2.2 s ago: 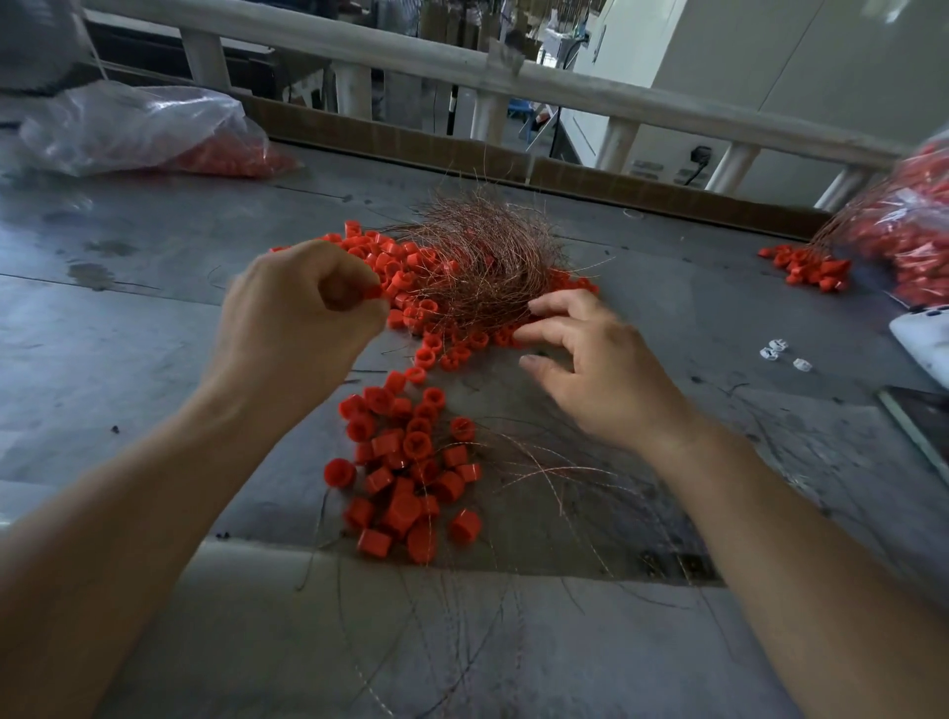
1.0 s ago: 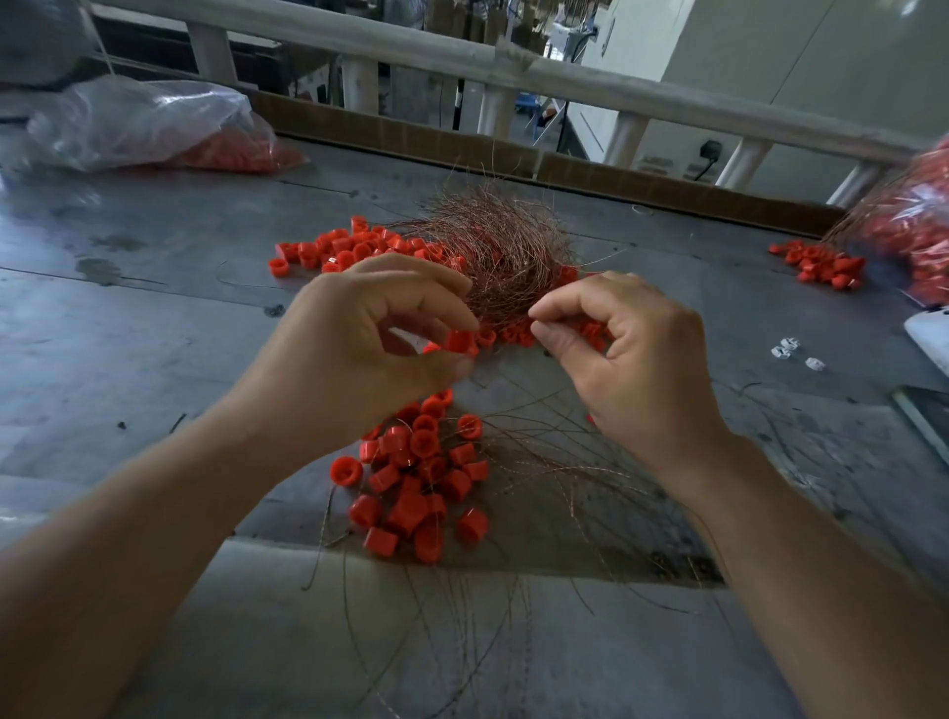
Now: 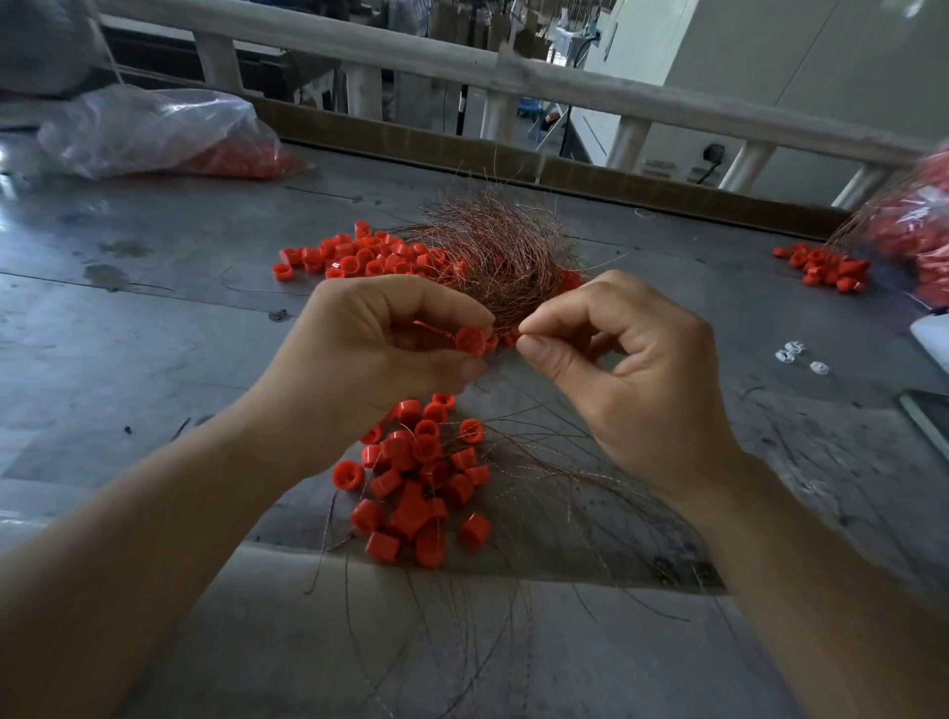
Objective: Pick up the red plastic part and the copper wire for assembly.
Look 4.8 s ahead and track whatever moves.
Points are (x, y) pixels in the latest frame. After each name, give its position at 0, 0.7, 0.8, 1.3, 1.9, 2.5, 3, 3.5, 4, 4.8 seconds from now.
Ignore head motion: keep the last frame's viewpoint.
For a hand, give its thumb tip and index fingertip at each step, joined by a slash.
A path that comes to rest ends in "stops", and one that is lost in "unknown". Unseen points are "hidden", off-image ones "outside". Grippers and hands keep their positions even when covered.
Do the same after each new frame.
red plastic cap: (470, 341) (480, 344) (480, 344) (491, 329) (491, 336) (486, 335) (494, 348) (481, 338) (483, 338) (484, 351)
small red plastic insert: hidden hidden hidden hidden hidden hidden hidden (597, 348) (578, 340) (531, 318)
thin twisted copper wire: (509, 332) (499, 351) (498, 352) (512, 337) (509, 346) (508, 343) (512, 382) (506, 431) (507, 431) hidden
left hand: (482, 381)/(496, 322) (498, 386)/(499, 331) (499, 389)/(502, 332) (484, 373)/(510, 307) (473, 370)/(508, 322) (486, 373)/(505, 323) (493, 371)/(522, 336) (475, 366)/(505, 332) (468, 365)/(508, 337) (479, 376)/(509, 347)
right hand: (516, 332)/(517, 331) (494, 353)/(498, 348) (494, 353)/(498, 348) (507, 339)/(513, 341) (507, 349)/(508, 345) (519, 347)/(494, 329) (489, 385)/(539, 342) (596, 317)/(594, 329) (587, 347)/(586, 340) (551, 324)/(519, 320)

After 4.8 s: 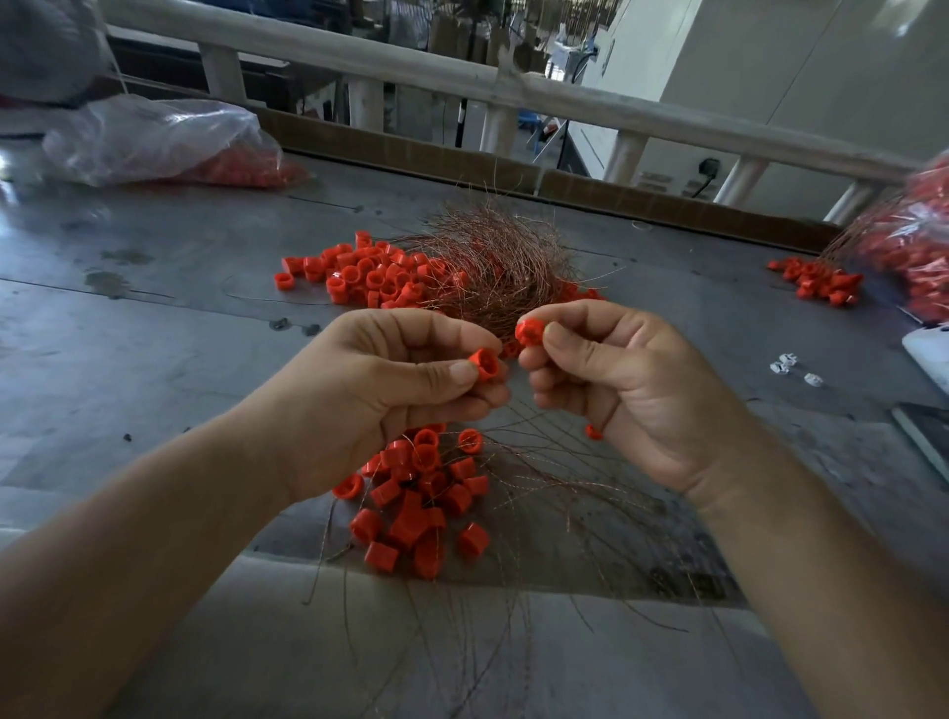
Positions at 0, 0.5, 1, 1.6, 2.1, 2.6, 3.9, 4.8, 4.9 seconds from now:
small red plastic insert: (529, 332) (523, 337) (509, 352) (488, 371) (492, 379) (493, 381) hidden hidden hidden
thin twisted copper wire: hidden hidden hidden hidden hidden hidden (439, 409) (476, 394) (474, 408)
left hand: (478, 389)/(507, 361) (466, 383)/(503, 356) (467, 384)/(508, 350) (478, 394)/(501, 373) (476, 402)/(507, 386) (479, 406)/(511, 387) (464, 342)/(497, 280) (423, 387)/(435, 366) (428, 411)/(455, 370)
right hand: (549, 338)/(517, 334) (534, 356)/(499, 328) (504, 368)/(497, 332) (479, 383)/(477, 333) (474, 388)/(479, 342) (474, 397)/(481, 357) (455, 394)/(465, 318) (503, 390)/(518, 407) (503, 407)/(517, 424)

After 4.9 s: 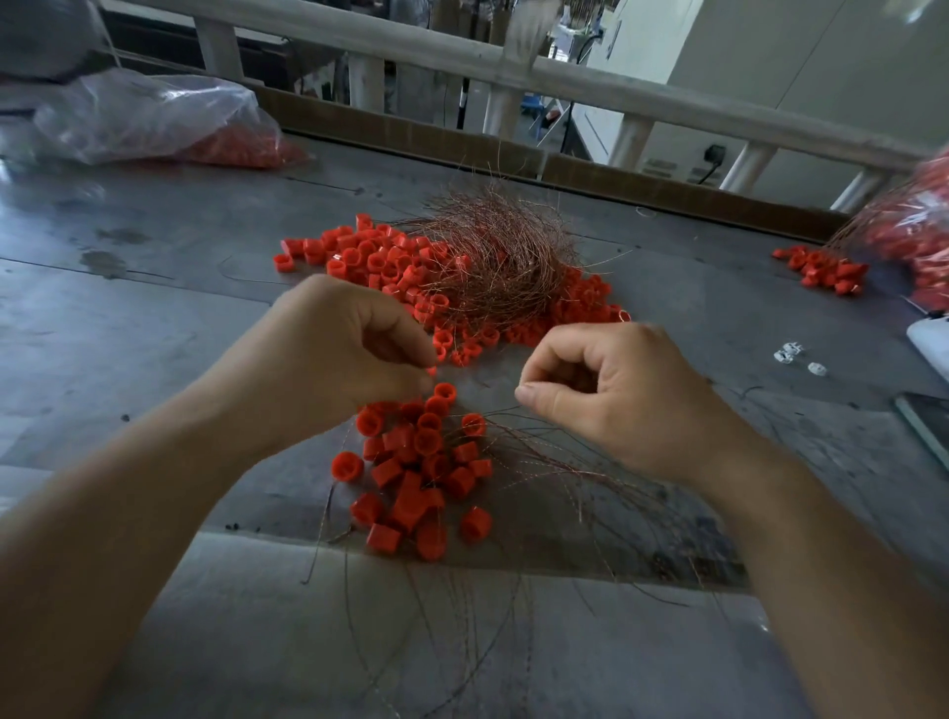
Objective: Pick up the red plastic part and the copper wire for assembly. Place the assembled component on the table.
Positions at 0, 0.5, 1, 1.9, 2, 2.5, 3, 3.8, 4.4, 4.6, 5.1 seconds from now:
red plastic cap: hidden hidden hidden hidden (377, 287) (411, 299) (454, 316) (469, 304) (477, 313) (477, 316) (484, 321)
thin twisted copper wire: (477, 391) hidden hidden (278, 573) stops
thin twisted copper wire: hidden hidden hidden hidden hidden hidden hidden (502, 328) (529, 304) (521, 313) (516, 321)
left hand: (430, 395)/(458, 353) (388, 312)/(405, 292) (385, 322)/(411, 248) (395, 302)/(391, 292) (401, 291)/(397, 280) (424, 310)/(433, 288) (472, 329)/(480, 301) (467, 338)/(499, 303) (463, 352)/(500, 308) (465, 353)/(501, 313) (478, 351)/(515, 315)
right hand: (507, 391)/(521, 409) (490, 407)/(516, 419) (504, 370)/(532, 394) (518, 351)/(541, 378) (531, 339)/(532, 354) (553, 350)/(512, 292) (506, 359)/(490, 312) (509, 330)/(496, 320) (542, 301)/(546, 305) (533, 308)/(540, 315) (526, 318)/(534, 327)

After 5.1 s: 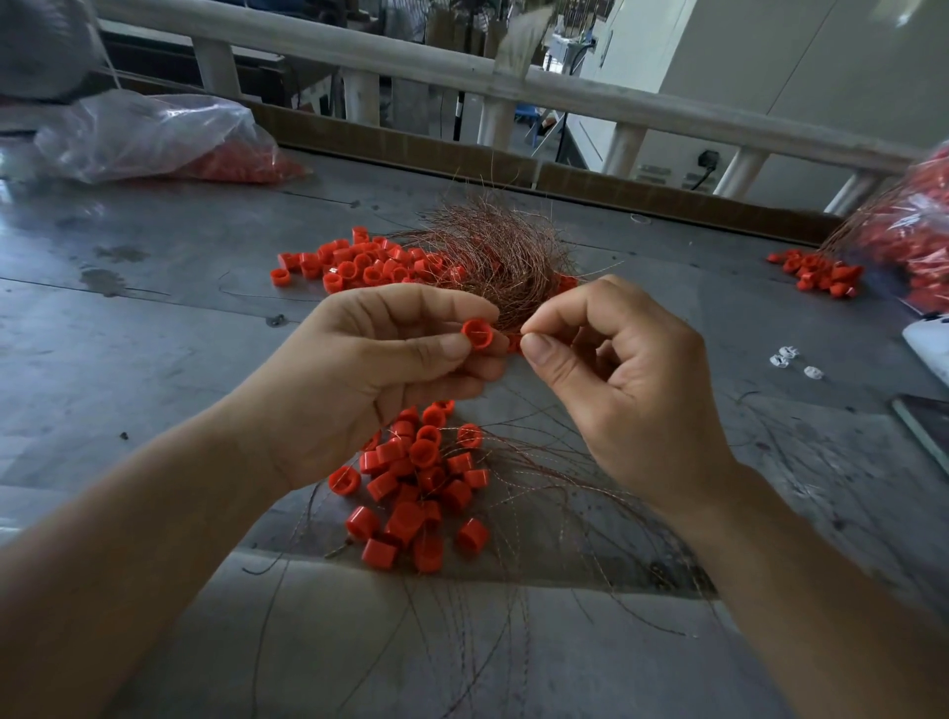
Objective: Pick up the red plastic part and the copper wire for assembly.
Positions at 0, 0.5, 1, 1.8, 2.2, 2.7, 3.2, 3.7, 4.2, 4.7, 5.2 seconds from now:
red plastic cap: (476, 334) (483, 339) (485, 343) (490, 338) (489, 349) (485, 344) (486, 347) (487, 361) (484, 361) (488, 371) (492, 376)
small red plastic insert: (580, 383) (580, 383) (580, 383) (580, 383) (580, 383) (580, 383) (592, 364) hidden hidden (475, 383) (476, 391)
thin twisted copper wire: (509, 334) (509, 340) (510, 345) (508, 364) (513, 381) (506, 437) (507, 436) hidden hidden hidden hidden
left hand: (470, 364)/(507, 327) (466, 353)/(510, 332) (480, 387)/(514, 338) (491, 363)/(513, 331) (478, 374)/(517, 342) (478, 371)/(515, 336) (470, 365)/(511, 338) (474, 381)/(509, 353) (476, 380)/(495, 356) (484, 391)/(504, 368) (487, 398)/(511, 386)
right hand: (519, 330)/(526, 339) (513, 340)/(517, 344) (515, 346)/(515, 355) (494, 369)/(507, 371) (515, 367)/(507, 369) (590, 337)/(580, 325) (576, 362)/(593, 354) (515, 387)/(506, 330) (485, 380)/(482, 338) (483, 391)/(482, 351) (479, 398)/(480, 350)

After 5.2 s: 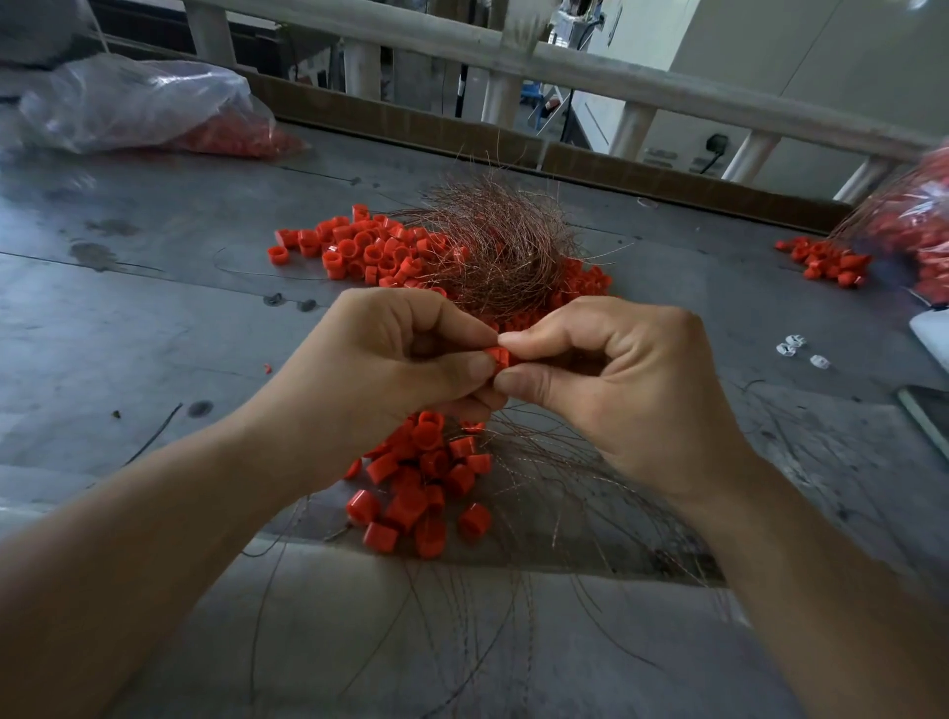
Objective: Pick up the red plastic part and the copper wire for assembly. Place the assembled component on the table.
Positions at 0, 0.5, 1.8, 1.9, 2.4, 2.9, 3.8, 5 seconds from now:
red plastic cap: (498, 357) (492, 370) (492, 373) (489, 369) (444, 317) (390, 362) hidden (366, 384)
thin twisted copper wire: hidden hidden (507, 459) (504, 454) (474, 345) (472, 370) hidden hidden
left hand: (493, 379)/(518, 368) (485, 394)/(511, 384) (517, 408)/(528, 291) (517, 408)/(525, 289) (455, 305)/(494, 250) (399, 348)/(451, 322) (376, 311)/(397, 230) (369, 295)/(374, 283)
right hand: (484, 379)/(486, 330) (479, 388)/(486, 353) (472, 376)/(463, 378) (467, 375)/(461, 375) (470, 368)/(463, 349) (480, 383)/(483, 392) (488, 379)/(489, 389) (564, 311)/(567, 328)

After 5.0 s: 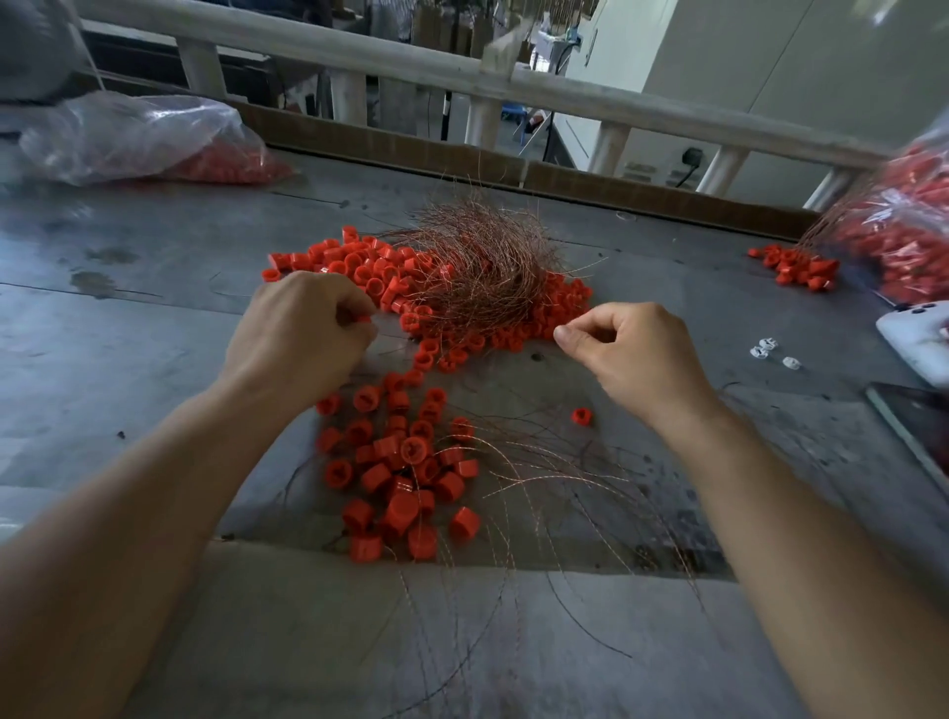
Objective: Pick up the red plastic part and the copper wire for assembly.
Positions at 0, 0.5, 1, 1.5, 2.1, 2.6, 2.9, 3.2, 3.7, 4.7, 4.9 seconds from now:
red plastic cap: (363, 319) (382, 305) (431, 310) (470, 342) (447, 316) (463, 306) (474, 308) (475, 302) (492, 328) (489, 323) (498, 322)
thin twisted copper wire: hidden hidden (554, 294) (496, 355) (495, 319) (535, 296) (529, 301) (526, 302) (513, 327) (524, 334) (516, 347)
left hand: (368, 314)/(373, 303) (391, 303)/(395, 291) (438, 326)/(461, 278) (512, 363)/(505, 326) (482, 340)/(487, 308) (465, 332)/(487, 299) (479, 331)/(495, 293) (463, 341)/(502, 295) (485, 374)/(519, 314) (472, 352)/(516, 310) (481, 350)/(523, 309)
right hand: (552, 323)/(556, 339) (529, 329)/(529, 285) (545, 290)/(585, 253) (468, 369)/(511, 311) (508, 320)/(500, 306) (552, 290)/(541, 287) (545, 295)/(535, 290) (546, 298)/(536, 292) (509, 331)/(513, 319) (524, 335)/(534, 315) (504, 353)/(547, 320)

